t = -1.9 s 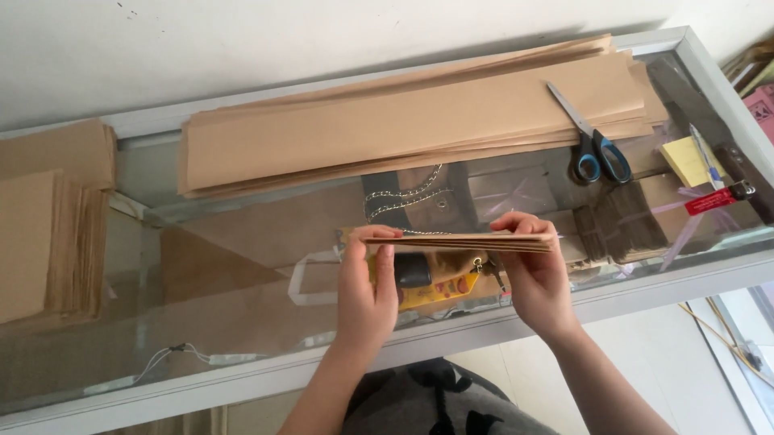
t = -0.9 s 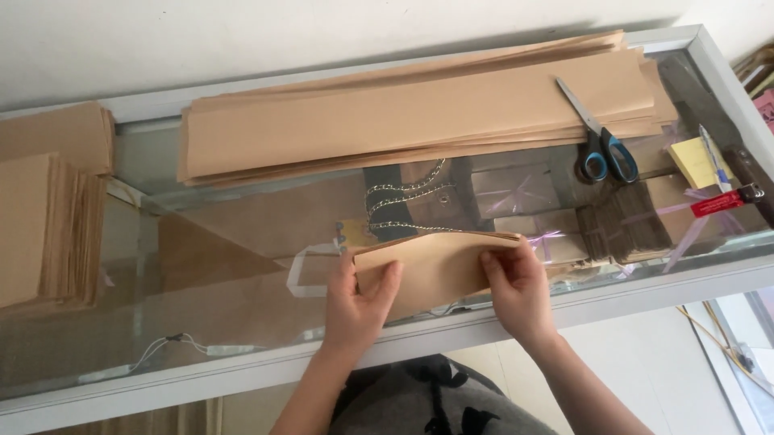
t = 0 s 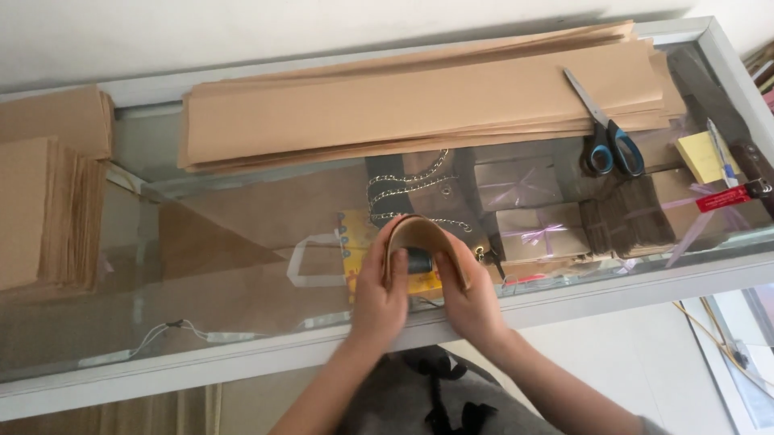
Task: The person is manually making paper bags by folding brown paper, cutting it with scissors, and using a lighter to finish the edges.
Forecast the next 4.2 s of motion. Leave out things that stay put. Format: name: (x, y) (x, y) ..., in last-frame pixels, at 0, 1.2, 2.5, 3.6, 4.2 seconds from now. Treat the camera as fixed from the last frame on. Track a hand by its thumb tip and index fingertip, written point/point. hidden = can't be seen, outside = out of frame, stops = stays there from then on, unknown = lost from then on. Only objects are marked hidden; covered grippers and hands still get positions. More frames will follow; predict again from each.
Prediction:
small stack of brown paper sheets: (423, 232) (339, 219) (67, 119) (53, 126) (53, 126)
long brown paper strip: (421, 106) (421, 106) (421, 106) (437, 119) (430, 116)
black and blue scissors: (603, 124) (603, 124) (603, 124) (603, 124) (636, 119)
left hand: (404, 256)/(402, 220) (241, 257)/(245, 250) outside (250, 174)/(222, 136) (201, 160)/(171, 151)
right hand: (445, 259)/(439, 227) (445, 270)/(439, 251) (452, 253)/(446, 239) (517, 253)/(508, 241) (609, 168)/(614, 175)

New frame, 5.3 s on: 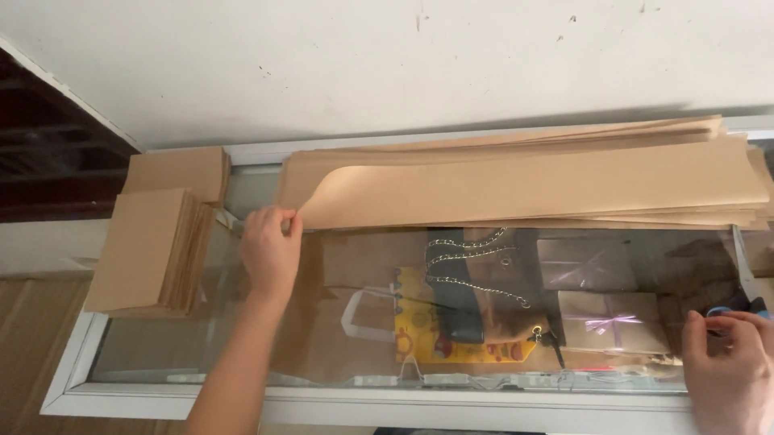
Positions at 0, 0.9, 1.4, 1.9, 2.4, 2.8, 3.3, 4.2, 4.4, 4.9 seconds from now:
long brown paper strip: (532, 187) (516, 187) (507, 183) (345, 256) (330, 301) (357, 282) (360, 286) (405, 282) stops
left hand: (296, 217)/(291, 222) (365, 275)/(362, 273) (365, 269)/(363, 244) unknown
right hand: (695, 314)/(706, 327) (413, 252)/(404, 251) (423, 251)/(419, 264) (475, 282)/(482, 249) (559, 307)/(593, 286) (576, 299)/(647, 278) (624, 300)/(636, 288) (548, 308)/(542, 287) (548, 308)/(536, 289) (549, 308)/(532, 290)

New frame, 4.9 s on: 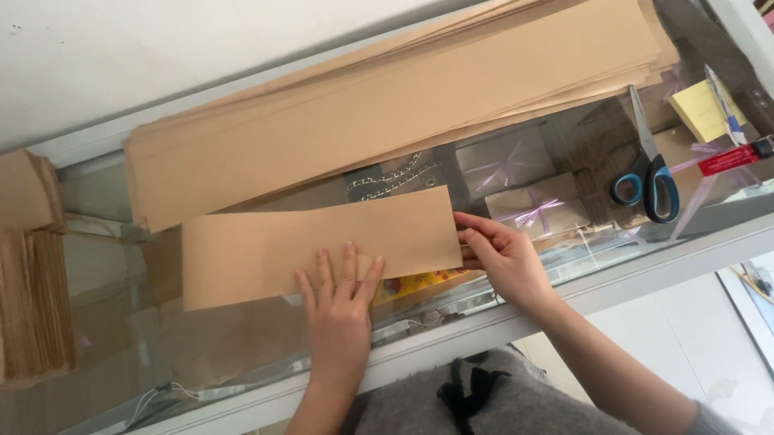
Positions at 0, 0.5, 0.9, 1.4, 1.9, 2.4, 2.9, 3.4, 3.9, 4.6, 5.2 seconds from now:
long brown paper strip: (323, 245) (322, 245) (322, 245) (321, 246) (322, 247) (319, 253) (348, 242) (368, 242) (377, 252) (464, 211) (440, 234)
red lighter: (734, 157) (734, 157) (734, 157) (734, 157) (734, 157) (734, 157) (734, 157) (734, 157) (734, 157) (715, 134) (333, 281)
left hand: (357, 293)/(380, 259) (356, 295)/(380, 257) (356, 293)/(381, 256) (354, 297)/(382, 256) (353, 297)/(382, 255) (410, 276)/(408, 238) (323, 246)/(304, 209) (258, 280)/(240, 244) (281, 332)/(252, 279) (379, 288)/(349, 235) (362, 304)/(313, 229)
right hand: (469, 232)/(451, 215) (467, 231)/(448, 216) (466, 229)/(447, 215) (453, 242)/(449, 213) (453, 239)/(447, 215) (450, 242)/(448, 215) (477, 243)/(478, 215) (493, 228)/(492, 201) (514, 216)/(516, 194) (684, 137)/(695, 137) (336, 284)/(332, 275)

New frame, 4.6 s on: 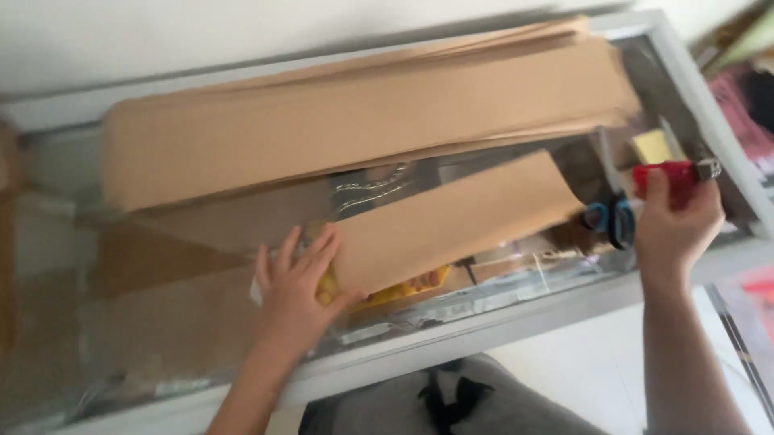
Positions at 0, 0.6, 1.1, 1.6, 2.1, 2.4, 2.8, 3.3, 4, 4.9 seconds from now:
long brown paper strip: (453, 222) (431, 242) (417, 247) (412, 251) (407, 252) (410, 255) (416, 255) (432, 242) (426, 228) (328, 245)
black and blue scissors: (611, 197) (611, 197) (611, 197) (611, 197) (611, 197) (611, 197) (611, 197) (611, 197) (611, 197) (556, 237)
red lighter: (675, 175) (311, 282) (305, 260) (315, 258) (303, 238) (323, 253) (328, 315) (657, 212) (673, 207) (673, 207)
left hand: (364, 292)/(338, 236) (344, 307)/(303, 226) (342, 304)/(283, 224) (348, 317)/(285, 225) (347, 316)/(281, 225) (347, 323)/(292, 229) (346, 353)/(291, 231) (375, 316)/(372, 289) (335, 295)/(323, 289) (329, 277)/(327, 260)
right hand: (648, 176)/(657, 177) (321, 284)/(319, 274) (315, 262)/(309, 253) (318, 269)/(317, 255) (306, 248)/(309, 239) (313, 267)/(326, 254) (332, 323)/(326, 312) (637, 210)/(653, 212) (658, 220)/(694, 218) (527, 291)/(532, 238)

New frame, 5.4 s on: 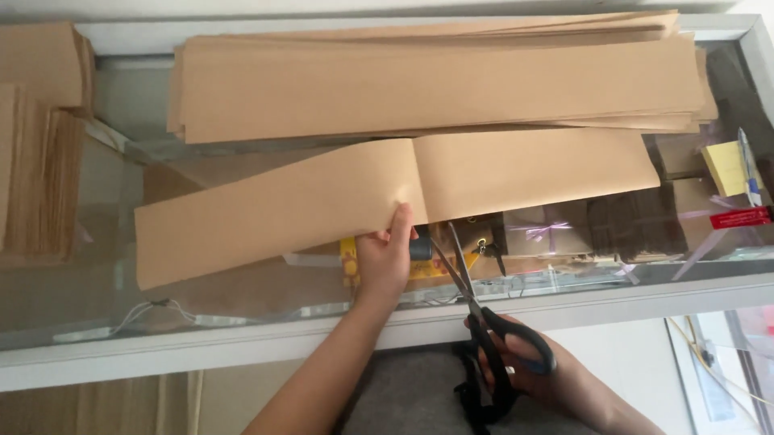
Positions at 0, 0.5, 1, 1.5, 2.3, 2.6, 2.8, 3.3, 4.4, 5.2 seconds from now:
long brown paper strip: (405, 185) (402, 193) (397, 194) (395, 194) (394, 193) (393, 193) (392, 194) (390, 196) (376, 198) (389, 197)
black and blue scissors: (475, 308) (449, 268) (448, 266) (448, 264) (448, 263) (449, 263) (449, 264) (448, 267) (432, 255) (427, 239)
left hand: (407, 209)/(415, 232) (419, 222)/(422, 234) (419, 224)/(420, 241) (420, 224)/(414, 252) (417, 221)/(418, 223) (417, 222)/(418, 230) (417, 222)/(418, 235) (414, 221)/(412, 242) (382, 212)/(392, 203) (392, 221)/(406, 210)
right hand: (507, 338)/(470, 322) (471, 290)/(448, 285) (473, 290)/(449, 282) (474, 288)/(449, 283) (465, 294)/(443, 284) (463, 296)/(443, 287) (464, 297)/(449, 297) (459, 303)/(452, 304) (450, 280)/(431, 275) (451, 266)/(425, 261)

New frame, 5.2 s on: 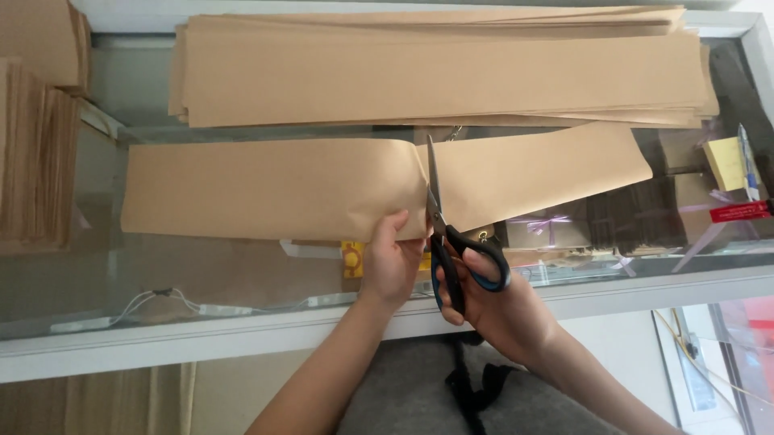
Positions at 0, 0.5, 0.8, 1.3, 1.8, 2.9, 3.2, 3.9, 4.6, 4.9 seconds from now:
long brown paper strip: (399, 187) (400, 189) (400, 188) (399, 187) (401, 187) (394, 188) (275, 226) (392, 241) (412, 285) (409, 239)
black and blue scissors: (441, 230) (444, 229) (443, 230) (445, 230) (448, 227) (449, 224) (477, 222) (503, 215) (523, 214) (523, 214)
left hand: (402, 212)/(416, 201) (400, 215)/(415, 199) (398, 215)/(411, 196) (390, 211)/(407, 185) (391, 210)/(420, 189) (386, 208)/(398, 180) (393, 248)/(395, 223) (472, 329)/(471, 321) (355, 246)/(355, 231) (384, 242)/(383, 219)
right hand: (466, 256)/(437, 252) (464, 257)/(442, 255) (465, 259)/(442, 257) (467, 260)/(451, 261) (465, 257)/(451, 262) (459, 247)/(464, 264) (500, 259)/(469, 245) (503, 266)/(510, 217) (480, 312)/(460, 303) (458, 294)/(450, 291)

